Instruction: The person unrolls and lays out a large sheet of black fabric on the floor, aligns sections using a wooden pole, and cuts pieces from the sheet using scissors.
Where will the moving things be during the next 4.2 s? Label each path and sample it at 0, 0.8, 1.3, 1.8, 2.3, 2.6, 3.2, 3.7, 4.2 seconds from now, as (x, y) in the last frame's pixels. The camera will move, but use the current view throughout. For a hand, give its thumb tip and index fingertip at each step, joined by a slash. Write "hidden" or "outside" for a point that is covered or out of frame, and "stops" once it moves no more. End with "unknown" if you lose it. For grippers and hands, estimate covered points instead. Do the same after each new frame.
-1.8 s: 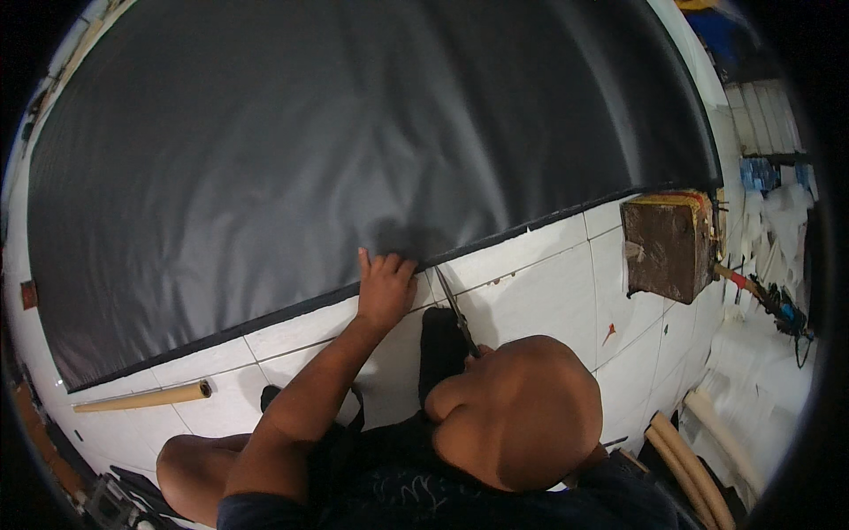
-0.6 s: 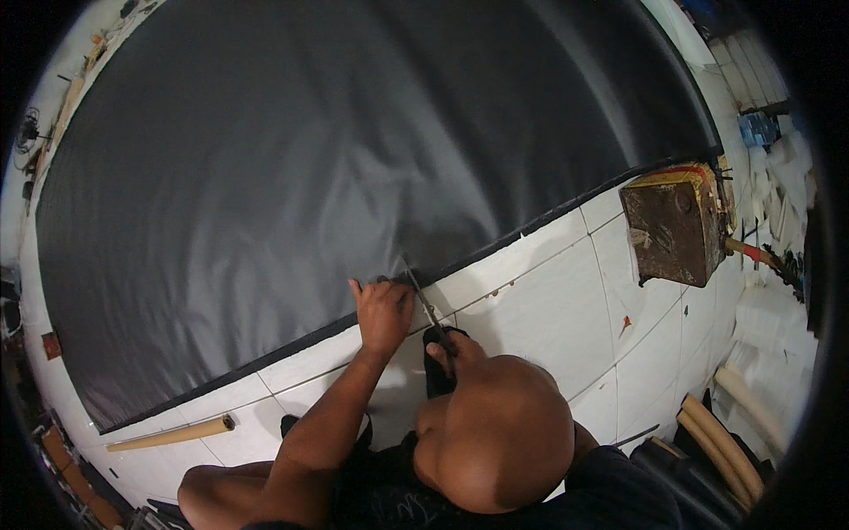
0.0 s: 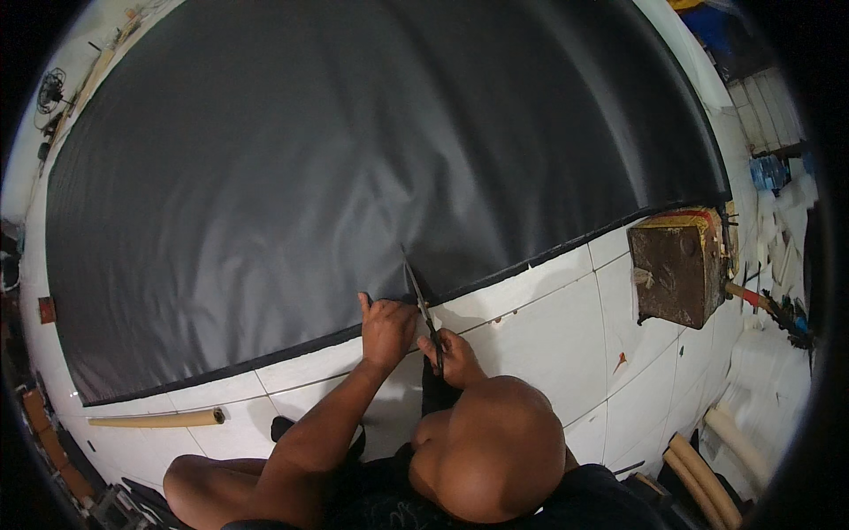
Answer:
large black-handled scissors: (424, 311) (404, 288) (405, 254) (384, 203) (383, 201) (375, 184) (360, 137) (348, 107) (334, 77)
large black fabric sheet: (378, 166) (353, 150) (352, 157) (353, 153) (342, 153) (346, 149) (340, 145) (338, 140) (331, 137)
left hand: (409, 317)/(411, 311) (413, 346)/(406, 316) (406, 349)/(403, 316) (410, 354)/(408, 318) (414, 357)/(409, 323) stops
right hand: (419, 340)/(433, 355) (410, 309)/(422, 323) (395, 281)/(411, 299) (374, 222)/(391, 244) (377, 222)/(387, 246) (366, 201)/(380, 223) (351, 154)/(368, 177) (338, 116)/(355, 139) (322, 81)/(337, 103)

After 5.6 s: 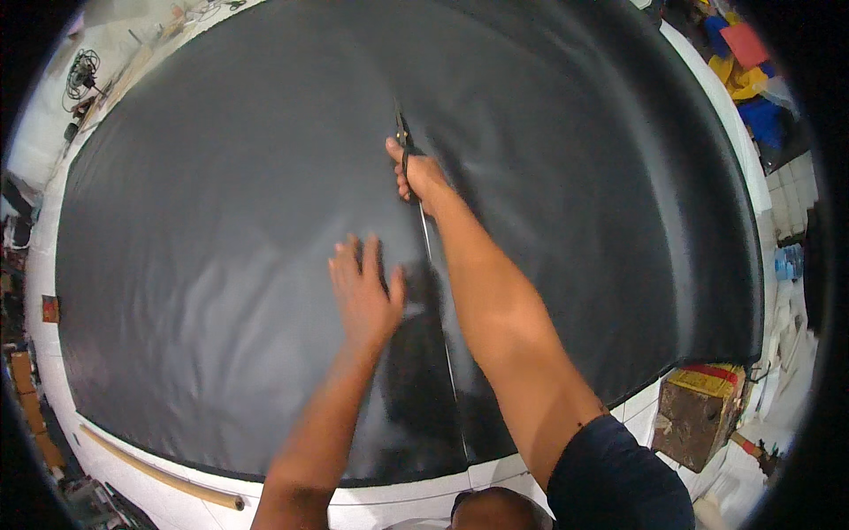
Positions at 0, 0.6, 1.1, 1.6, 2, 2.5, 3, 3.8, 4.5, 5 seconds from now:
large black-handled scissors: (403, 146) (397, 105) (387, 88) (376, 43) (373, 33) (363, 15) (363, 19) outside outside outside
large black fabric sheet: (398, 238) (385, 163) (378, 160) (381, 156) (382, 148) (370, 144) (373, 95) (357, 72) (352, 69) (348, 68)
left hand: (402, 285)/(381, 254) (391, 252)/(364, 223) (393, 264)/(366, 239) (396, 270)/(369, 244) (398, 270)/(369, 242) (397, 278)/(369, 253) (337, 84)/(320, 73) (344, 95)/(327, 84) (346, 99)/(327, 89) (352, 97)/(333, 88)
right hand: (387, 143)/(398, 172) (389, 140)/(401, 170) (386, 135)/(397, 160) (372, 81)/(385, 106) (366, 69)/(379, 94) (356, 48)/(369, 68) (355, 58)/(367, 76) (354, 22)/(363, 38) outside/(355, 12) outside

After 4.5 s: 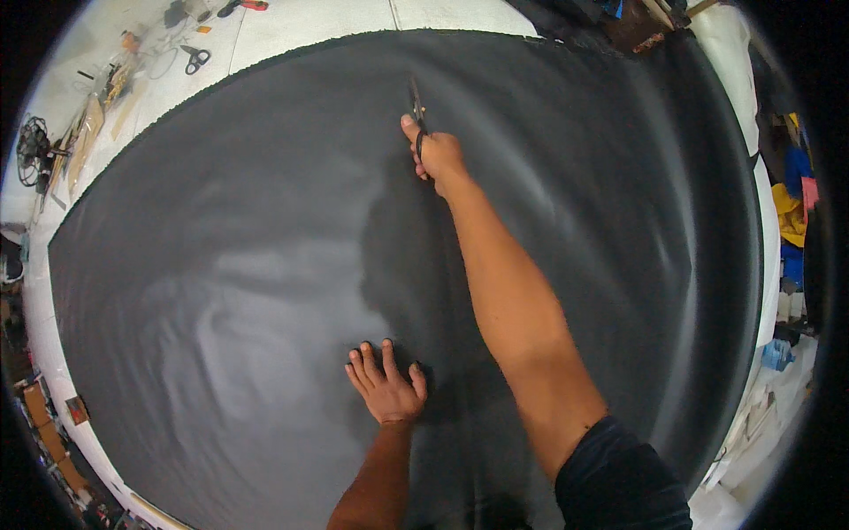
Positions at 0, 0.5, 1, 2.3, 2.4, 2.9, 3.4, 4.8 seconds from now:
large black-handled scissors: (419, 114) (399, 54) (590, 409) outside outside outside stops
large black fabric sheet: (411, 285) (404, 273) (606, 256) (606, 256) (606, 256) (606, 256) (620, 462) hidden
left hand: (411, 365)/(384, 342) (420, 367)/(393, 345) (423, 363)/(396, 339) outside outside outside outside unknown
right hand: (399, 115)/(413, 146) (393, 63)/(405, 88) (559, 421)/(585, 404) outside outside/(531, 526) outside/(536, 524) outside/(519, 526) unknown

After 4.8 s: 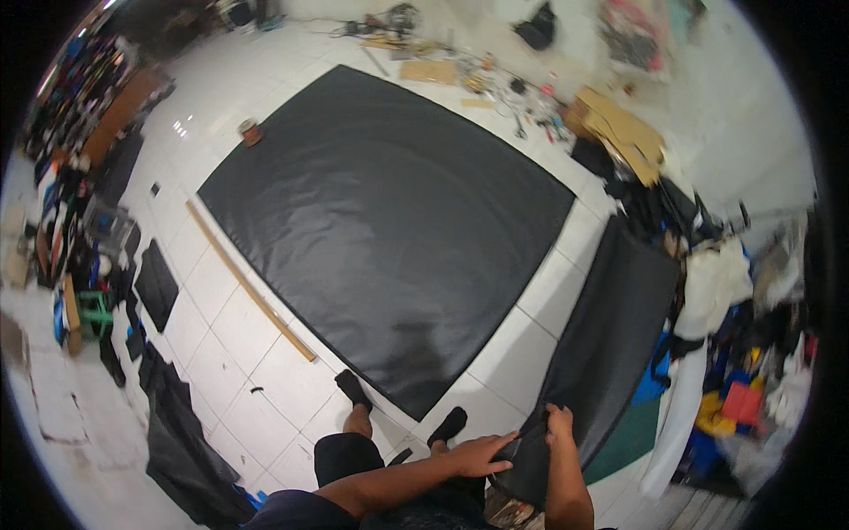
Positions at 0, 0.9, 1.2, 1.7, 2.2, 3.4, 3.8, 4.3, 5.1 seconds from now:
large black fabric sheet: (604, 351) (536, 257) (454, 221) (329, 168) (272, 117) (243, 129) (261, 167) (238, 163) (269, 142)
red tin can with crusty lid: (251, 132) (251, 132) (251, 132) (251, 132) (251, 132) (251, 132) (251, 132) (251, 132) (228, 145)
left hand: (485, 456)/(491, 434) (159, 360)/(163, 364) (149, 331)/(154, 338) (111, 204)/(111, 209) (153, 107)/(155, 109) (219, 73)/(222, 74) (260, 111)/(267, 112) (256, 138)/(257, 141) (273, 110)/(275, 111)
right hand: (534, 395)/(544, 397) (463, 392)/(473, 392) (395, 301)/(404, 306) (280, 197)/(285, 204) (224, 146)/(226, 155) (173, 143)/(173, 144) (192, 184)/(194, 186) (191, 191)/(193, 194) (217, 139)/(219, 144)

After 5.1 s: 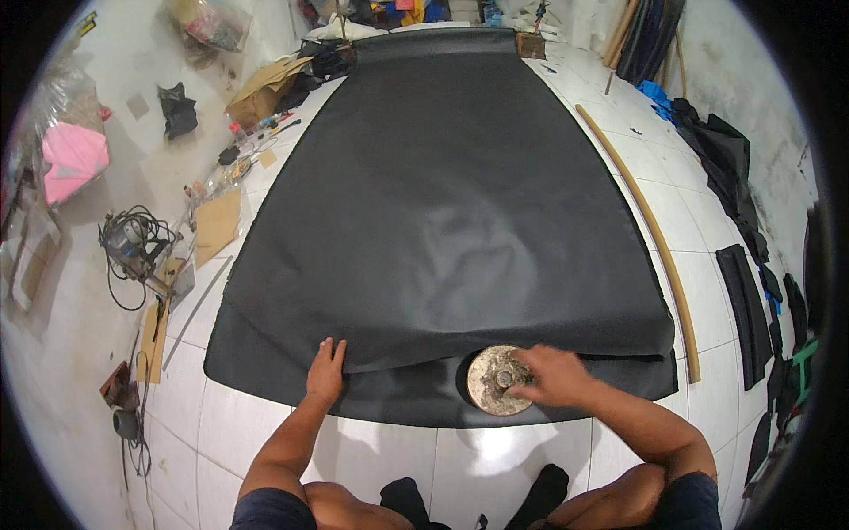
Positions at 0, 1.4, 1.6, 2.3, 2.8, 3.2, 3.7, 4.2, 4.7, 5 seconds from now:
large black fabric sheet: (444, 212) (501, 274) (512, 274) (514, 272) (522, 275) (523, 283) (495, 309) (451, 320) (400, 294) (400, 291)
red tin can with crusty lid: (500, 380) (499, 480) stops
left hand: (338, 369)/(342, 342) (350, 373)/(336, 369) (352, 367)/(350, 372) (328, 390)/(329, 396) (345, 404)/(348, 408) (345, 405)/(350, 406) (338, 405)/(338, 417) (350, 405)/(355, 414) (230, 359)/(219, 357) (249, 384)/(230, 387)
right hand: (522, 387)/(528, 357) (627, 365)/(634, 372) (654, 369)/(650, 378) (658, 377)/(660, 388) (665, 390)/(660, 404) (665, 396)/(659, 408) (652, 385)/(656, 389) (560, 431)/(559, 410) (562, 434)/(564, 407) (566, 433)/(572, 407)

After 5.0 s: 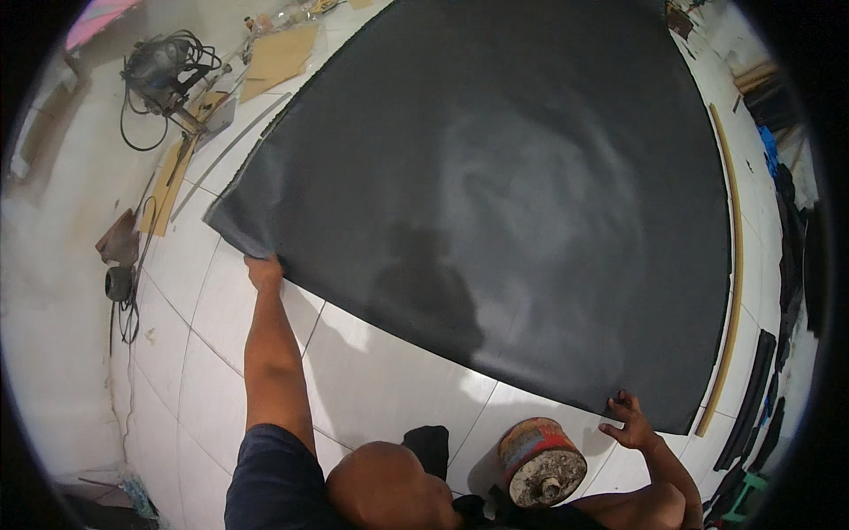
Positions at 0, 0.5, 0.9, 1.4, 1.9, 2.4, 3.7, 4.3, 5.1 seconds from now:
large black fabric sheet: (497, 192) (510, 178) (574, 161) (594, 185) (588, 220) (583, 176) (524, 87) stops
red tin can with crusty lid: (541, 464) (541, 464) (541, 464) (535, 465) (605, 387) (599, 359) stops
left hand: (272, 251)/(246, 251) (328, 265)/(309, 245) (455, 354)/(448, 315) (436, 356)/(451, 307) (434, 355)/(451, 303) (442, 360)/(443, 309) unknown
right hand: (602, 429)/(614, 403) (602, 425)/(614, 403) (597, 425)/(605, 400) (541, 492)/(538, 476) (601, 417)/(619, 408) (594, 383)/(610, 364) unknown

